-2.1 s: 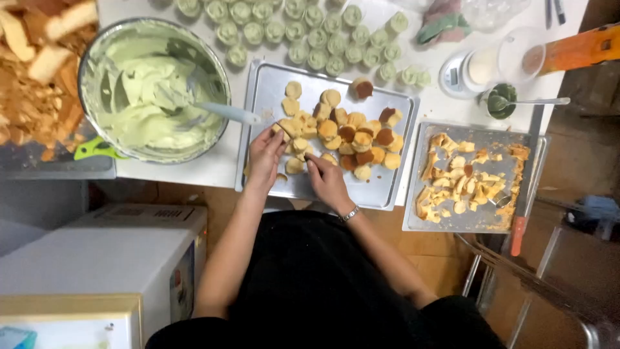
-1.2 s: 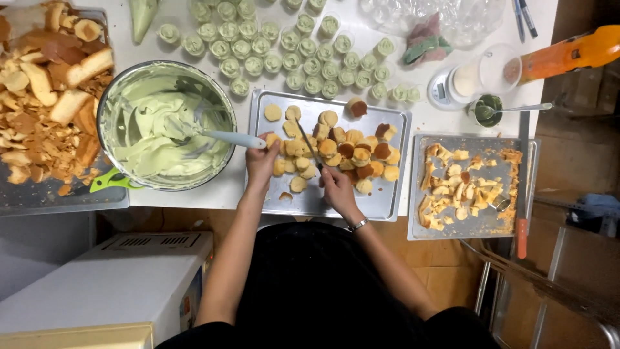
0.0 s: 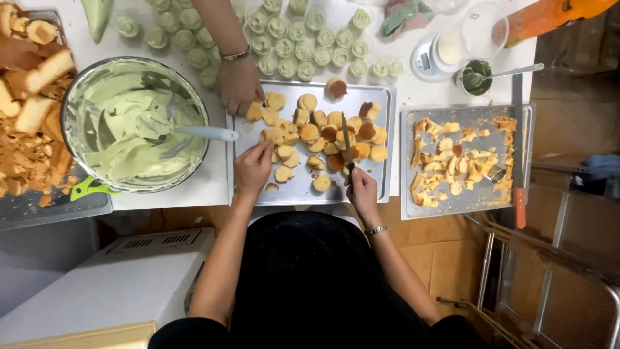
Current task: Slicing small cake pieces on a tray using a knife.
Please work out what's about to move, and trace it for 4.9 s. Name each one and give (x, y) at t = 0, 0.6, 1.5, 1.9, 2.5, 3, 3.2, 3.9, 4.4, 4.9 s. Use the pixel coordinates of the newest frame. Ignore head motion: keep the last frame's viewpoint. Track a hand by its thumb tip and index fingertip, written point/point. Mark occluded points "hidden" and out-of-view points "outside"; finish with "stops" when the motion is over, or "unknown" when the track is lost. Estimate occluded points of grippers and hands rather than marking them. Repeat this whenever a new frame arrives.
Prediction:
small black-handled knife: (347, 147) (383, 157) (405, 161) (432, 167) (510, 194) (528, 214) (530, 216) (532, 207) (529, 215) (527, 215)
round sponge cake piece: hidden hidden (390, 138) (415, 148) (491, 169) (517, 184) (520, 185) (512, 192) (517, 192) (517, 196)
left hand: (271, 146)/(270, 140) (313, 132)/(318, 122) (388, 134)/(391, 123) (415, 145)/(416, 138) (498, 172)/(486, 157) (523, 193)/(516, 176) (526, 194)/(521, 177) (519, 201)/(511, 183) (525, 201)/(518, 185) (525, 203)/(518, 190)
right hand: (356, 170)/(345, 172) (389, 176)/(376, 172) (415, 185)/(405, 176) (440, 192)/(430, 182) (513, 222)/(503, 208) (531, 239)/(531, 226) (534, 241)/(534, 228) (536, 229)/(535, 216) (531, 236)/(530, 224) (528, 234)/(527, 222)

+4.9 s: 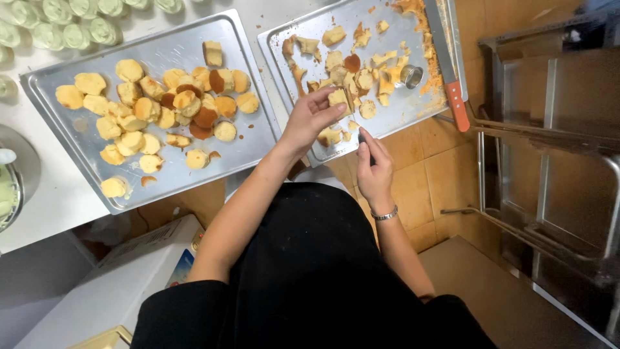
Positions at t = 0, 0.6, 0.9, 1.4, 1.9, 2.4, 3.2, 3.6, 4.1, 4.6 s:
small black-handled knife: (356, 120) (315, 120) (245, 128) (150, 151) (114, 156) (137, 126) (148, 117) (142, 125) (131, 120) (128, 134)
round sponge cake piece: (338, 100) (293, 92) (214, 102) (126, 137) (77, 149) (104, 113) (127, 97) (112, 104) (123, 113) (103, 125)
left hand: (342, 107)/(344, 91) (294, 103)/(292, 76) (216, 113)/(210, 86) (133, 145)/(121, 122) (80, 155)/(74, 134) (104, 118)/(103, 97) (127, 107)/(121, 84) (113, 113)/(106, 89) (127, 121)/(123, 102) (104, 132)/(101, 112)
right hand: (362, 144)/(360, 128) (327, 141)/(322, 126) (264, 146)/(257, 130) (168, 163)/(159, 151) (136, 168)/(128, 158) (155, 139)/(150, 127) (169, 136)/(164, 123) (161, 143)/(156, 129) (151, 138)/(147, 126) (147, 150)/(143, 139)

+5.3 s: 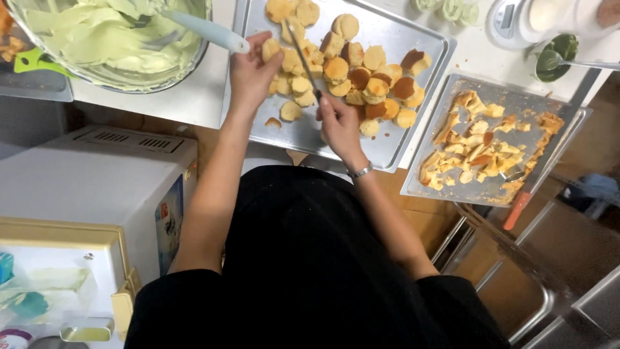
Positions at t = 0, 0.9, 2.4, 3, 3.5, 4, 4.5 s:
small black-handled knife: (305, 66) (429, 123) (535, 209) (536, 206) (515, 195) (506, 189) (437, 149)
round sponge cake piece: (332, 45) (369, 61) (497, 158) (499, 170) (491, 170) (476, 141) (414, 100)
left hand: (281, 53)/(268, 32) (380, 65)/(389, 44) (542, 188)/(549, 169) (545, 199)/(549, 178) (527, 195)/(531, 175) (510, 167)/(523, 145) (437, 125)/(439, 93)
right hand: (323, 99)/(316, 112) (430, 157)/(418, 144) (525, 234)/(532, 221) (527, 225)/(531, 212) (505, 216)/(499, 205) (501, 214)/(502, 199) (441, 178)/(439, 161)

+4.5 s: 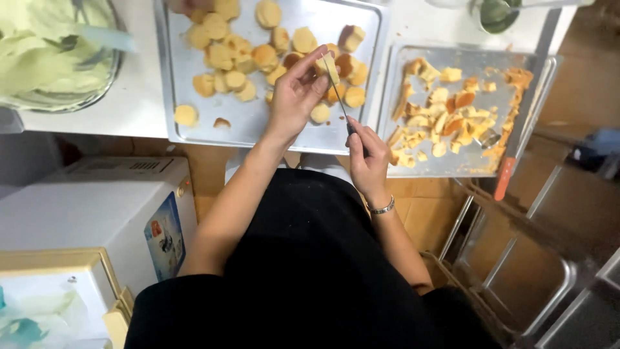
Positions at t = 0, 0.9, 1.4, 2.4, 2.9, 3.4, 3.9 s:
small black-handled knife: (342, 105) (228, 88) (197, 89) (292, 68) (313, 96) (386, 125) (419, 142)
round sponge cake piece: (326, 66) (205, 66) (174, 69) hidden hidden hidden hidden
round sponge cake piece: (268, 13) (268, 13) (268, 13) (259, 23) (300, 59) (366, 91) (397, 104)
left hand: (326, 79)/(324, 47) (204, 71)/(204, 46) (172, 75)/(175, 56) (257, 26)/(248, 4) (297, 71)/(300, 38) (378, 108)/(385, 79) (413, 119)/(424, 94)
right hand: (352, 134)/(348, 117) (248, 116)/(244, 100) (204, 102)/(203, 93) (304, 108)/(300, 96) (325, 130)/(326, 110) (391, 157)/(400, 138) (422, 175)/(434, 158)

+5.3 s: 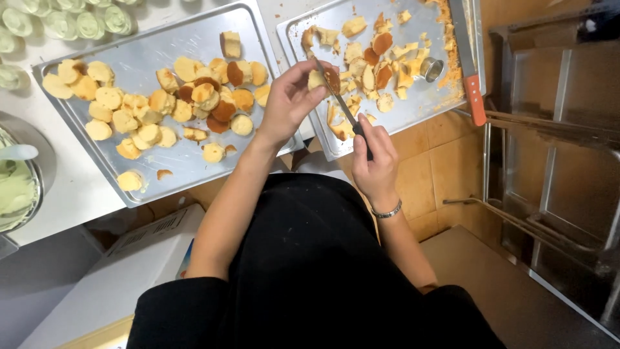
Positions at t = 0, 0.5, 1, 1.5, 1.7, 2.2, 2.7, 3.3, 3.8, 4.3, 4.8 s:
small black-handled knife: (342, 104) (352, 101) (377, 100) (387, 101) (390, 100) (343, 107) (236, 107) (121, 139) (98, 124) (163, 94) (202, 114)
round sponge cake piece: (320, 80) (333, 79) (361, 74) (370, 81) (370, 86) (326, 75) (211, 88) (89, 135) (81, 124) hidden hidden
round sponge cake piece: (163, 101) (163, 101) (163, 101) (163, 101) (163, 101) (163, 101) (163, 101) (163, 101) (163, 101) (162, 96) (189, 81)
left hand: (324, 90)/(328, 67) (340, 93)/(345, 67) (363, 84)/(369, 63) (369, 87)/(374, 69) (370, 90)/(373, 71) (325, 87)/(325, 59) (221, 100)/(214, 71) (96, 139)/(93, 122) (84, 127)/(89, 114) (148, 106)/(132, 85) (165, 90)/(162, 67)
right hand: (358, 136)/(360, 115) (367, 133)/(370, 113) (387, 134)/(390, 116) (394, 131)/(397, 116) (394, 125)/(394, 113) (355, 133)/(351, 117) (257, 128)/(248, 114) (145, 152)/(140, 141) (130, 141)/(131, 133) (185, 119)/(186, 119) (222, 138)/(217, 121)

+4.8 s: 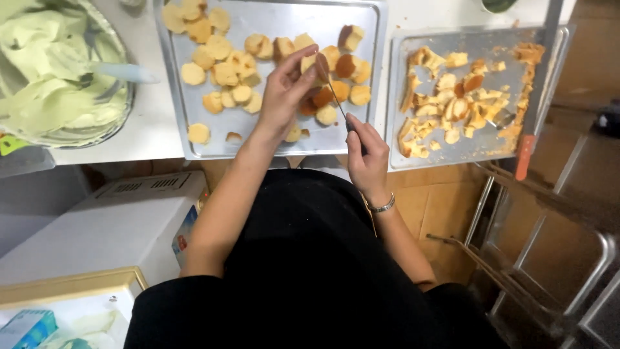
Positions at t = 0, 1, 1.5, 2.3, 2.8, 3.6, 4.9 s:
small black-handled knife: (339, 105) (484, 146) (494, 147) (497, 138) (488, 145) (486, 152) (233, 88)
round sponge cake piece: (315, 66) (458, 110) (464, 111) (466, 122) (459, 122) (450, 115) (229, 69)
left hand: (315, 71)/(316, 48) (482, 128)/(490, 103) (492, 124)/(498, 103) (496, 138)/(504, 116) (487, 134)/(493, 114) (474, 122)/(476, 103) (215, 74)/(213, 56)
right hand: (351, 133)/(349, 115) (483, 179)/(491, 163) (492, 178)/(501, 163) (494, 173)/(500, 157) (488, 171)/(488, 158) (482, 174)/(486, 158) (252, 116)/(249, 104)

